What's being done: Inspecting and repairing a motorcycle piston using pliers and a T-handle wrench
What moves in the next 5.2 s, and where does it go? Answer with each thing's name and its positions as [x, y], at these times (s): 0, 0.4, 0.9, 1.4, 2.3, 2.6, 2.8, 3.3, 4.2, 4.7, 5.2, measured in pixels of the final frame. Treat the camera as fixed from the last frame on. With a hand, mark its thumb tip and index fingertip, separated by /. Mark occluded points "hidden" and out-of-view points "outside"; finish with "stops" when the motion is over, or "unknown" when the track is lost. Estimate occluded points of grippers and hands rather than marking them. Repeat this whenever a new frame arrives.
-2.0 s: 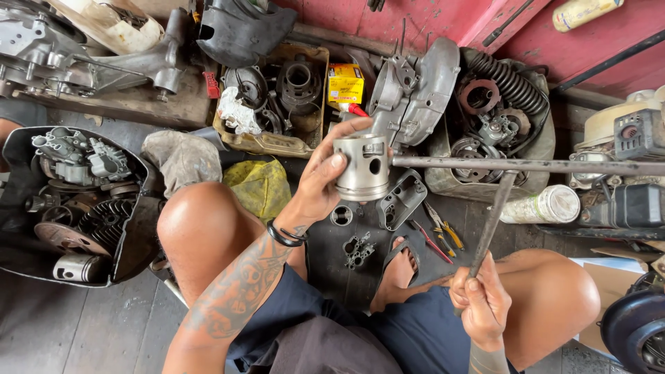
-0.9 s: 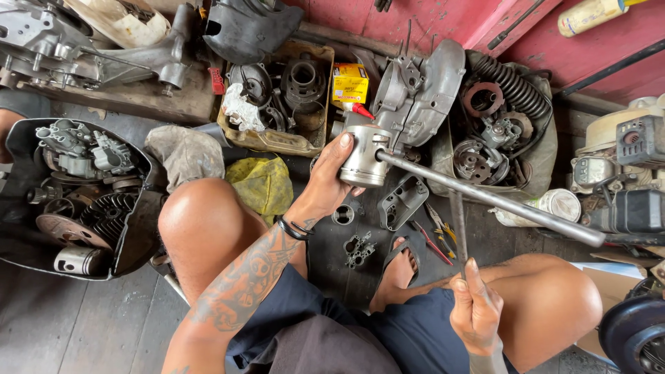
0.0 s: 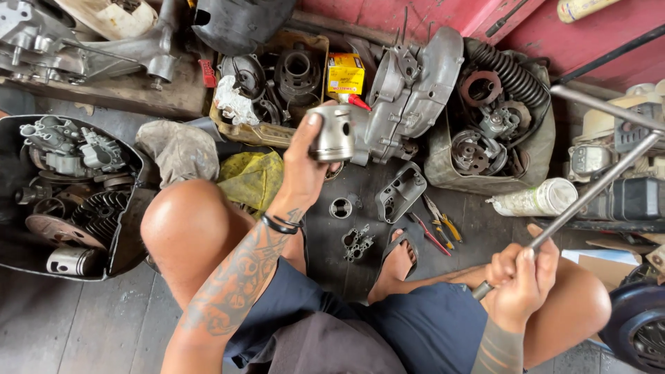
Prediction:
silver motorcycle piston: [331, 133] [303, 150] [307, 156] [319, 158] [321, 156] [321, 150] [318, 146] [326, 148] [341, 137] [335, 137] [341, 128]
steel T-handle socket wrench: [582, 201] [487, 259] [477, 254] [474, 259] [472, 251] stops
steel T-handle socket wrench: hidden hidden hidden hidden hidden hidden hidden hidden [492, 173] [456, 191] [433, 194]
left hand: [315, 121]/[337, 103] [284, 133]/[304, 129] [298, 136]/[309, 137] [306, 136]/[318, 145] [306, 143]/[320, 139] [305, 137]/[321, 133] [303, 134]/[318, 131] [313, 136]/[325, 129] [316, 116]/[337, 103] [310, 121]/[327, 100] [330, 128]/[324, 97]
right hand: [521, 251]/[533, 228] [479, 265]/[480, 268] [469, 258]/[468, 258] [468, 261]/[464, 258] [534, 123]/[543, 114] unknown

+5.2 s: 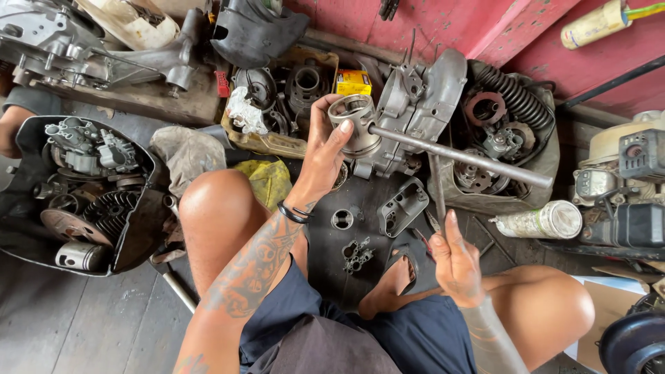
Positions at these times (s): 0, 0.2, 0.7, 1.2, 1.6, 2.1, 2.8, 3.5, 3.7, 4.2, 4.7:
silver motorcycle piston: [355, 124] [355, 124] [369, 131] [334, 129] [353, 141] [351, 147] [345, 123] [359, 132] stops
steel T-handle socket wrench: [437, 192] [443, 196] [473, 206] [522, 206] [473, 211] [457, 215] [532, 213] [454, 209] [433, 202] [476, 201] [499, 213]
left hand: [347, 122]/[341, 96] [359, 138]/[350, 93] [380, 166]/[359, 103] [357, 153]/[338, 105] [361, 157]/[358, 124] [366, 152]/[368, 130] [356, 127]/[348, 105] [340, 123]/[362, 118] [347, 128]/[367, 123] [360, 154]/[366, 114] [362, 167]/[353, 112]
right hand: [439, 239]/[449, 208] [437, 247]/[450, 217] [451, 261]/[471, 230] [485, 256]/[507, 224] [458, 264]/[474, 237] [459, 258]/[466, 236] [485, 258]/[514, 227] [447, 254]/[456, 232] [442, 250]/[448, 226] [465, 260]/[478, 231] [473, 266]/[490, 239]

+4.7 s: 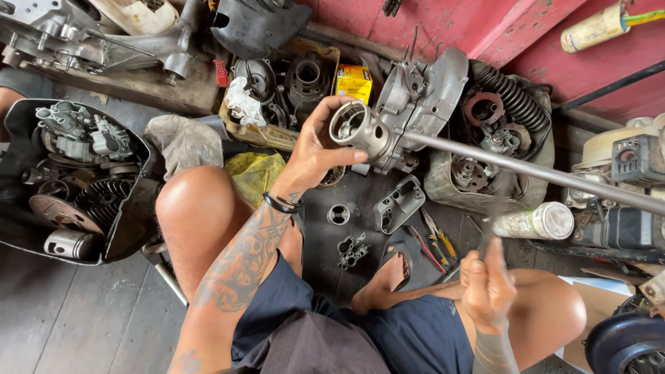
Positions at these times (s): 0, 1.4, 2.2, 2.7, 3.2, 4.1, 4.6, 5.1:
silver motorcycle piston: [361, 131] [351, 130] [372, 140] [369, 152] [362, 157] [369, 140] [346, 140] [338, 145]
steel T-handle socket wrench: [496, 213] [534, 208] [462, 198] [436, 189] [399, 183] [460, 171] [492, 191] [432, 211]
left hand: [362, 162]/[356, 106] [363, 164]/[344, 102] [384, 161]/[371, 113] [381, 171]/[369, 134] [371, 166]/[353, 147] [369, 157]/[371, 126] [326, 133]/[348, 113] [315, 123]/[345, 126]
right hand: [468, 264]/[486, 238] [491, 259]/[517, 224] [455, 245]/[462, 208] [442, 234]/[443, 207] [411, 222]/[409, 197] [448, 222]/[463, 195] [462, 242]/[481, 215] [429, 250]/[438, 229]

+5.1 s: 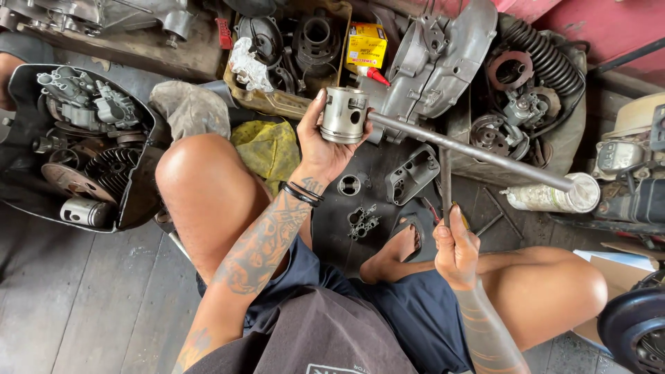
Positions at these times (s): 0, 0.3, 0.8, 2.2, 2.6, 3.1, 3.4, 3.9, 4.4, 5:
silver motorcycle piston: [344, 115] [343, 114] [346, 113] [356, 113] stops
steel T-handle socket wrench: [446, 187] [439, 193] [446, 194] [416, 171] [437, 171] [424, 175] [411, 175] [413, 178] [414, 180] [424, 187]
left hand: [318, 91]/[352, 93] [318, 88]/[354, 96] [320, 86]/[356, 96] [335, 90]/[358, 98] [332, 88]/[354, 97] stops
right hand: [441, 228]/[451, 206] [440, 229]/[450, 207] [440, 232]/[450, 212] [429, 220]/[430, 195] [442, 222]/[447, 197] [434, 225]/[438, 200] [428, 223]/[429, 200] [430, 224]/[430, 200] [432, 224]/[432, 201] [437, 230]/[440, 209]

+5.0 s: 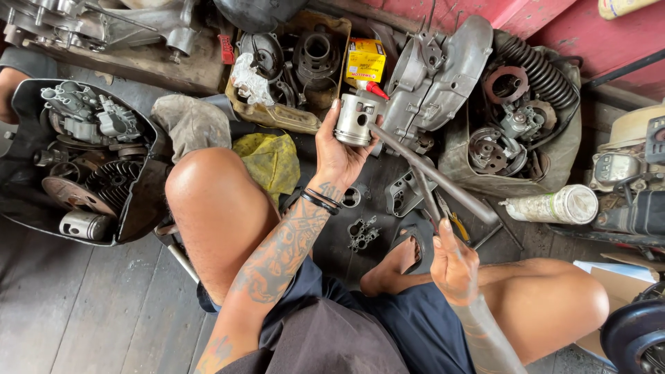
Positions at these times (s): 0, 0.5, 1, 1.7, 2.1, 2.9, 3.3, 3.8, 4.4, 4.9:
silver motorcycle piston: [356, 121] [355, 120] [363, 123] [356, 118] [355, 119] [363, 123] [357, 122] [358, 118] [350, 126] [381, 159]
steel T-handle socket wrench: [426, 195] [440, 197] [423, 192] [441, 199] [432, 198] [425, 200] [424, 193] [424, 191] [569, 175] [567, 183]
left hand: [335, 99]/[355, 105] [334, 100]/[354, 107] [338, 101]/[361, 107] [331, 100]/[355, 105] [330, 102]/[353, 105] [334, 100]/[358, 103] [332, 99]/[357, 102] [331, 97]/[356, 100] [323, 104]/[365, 101] [351, 139]/[405, 143]
right hand: [439, 238]/[442, 217] [443, 237]/[447, 216] [438, 233]/[437, 210] [447, 241]/[452, 221] [444, 239]/[448, 218] [439, 235]/[441, 215] [439, 233]/[442, 215] [438, 232]/[441, 213] [513, 223]/[551, 192] [530, 220]/[562, 191]

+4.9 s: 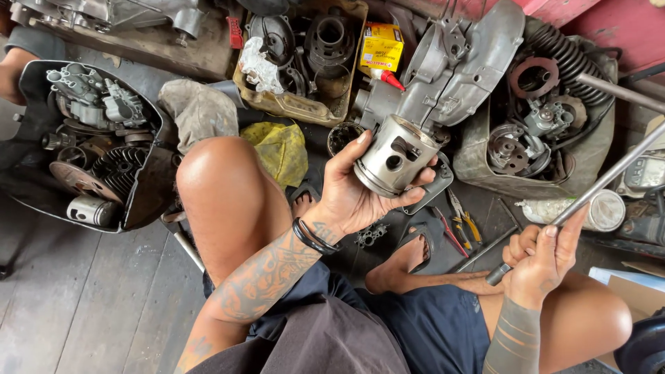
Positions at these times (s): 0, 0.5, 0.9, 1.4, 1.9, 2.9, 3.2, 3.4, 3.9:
silver motorcycle piston: [396, 156] [399, 156] [403, 153] [400, 150] [407, 161] [375, 128] [380, 136] [373, 140] [365, 159]
steel T-handle socket wrench: [592, 191] [585, 189] [579, 183] [578, 183] [574, 184] [464, 197] [449, 189] [481, 184] [540, 205]
left hand: [366, 134]/[422, 141] [367, 133]/[426, 140] [399, 178]/[401, 118] [409, 181]/[396, 124] [417, 192]/[407, 150] [353, 125]/[383, 114] [367, 120]/[382, 130] [362, 126]/[373, 131] [361, 151]/[367, 154]
right hand: [548, 227]/[586, 199] [544, 225]/[580, 198] [536, 225]/[570, 198] [534, 225]/[569, 198] [529, 225]/[565, 198] [459, 250]/[472, 224] [460, 241]/[466, 216] [478, 240]/[490, 212] [518, 241]/[545, 214]

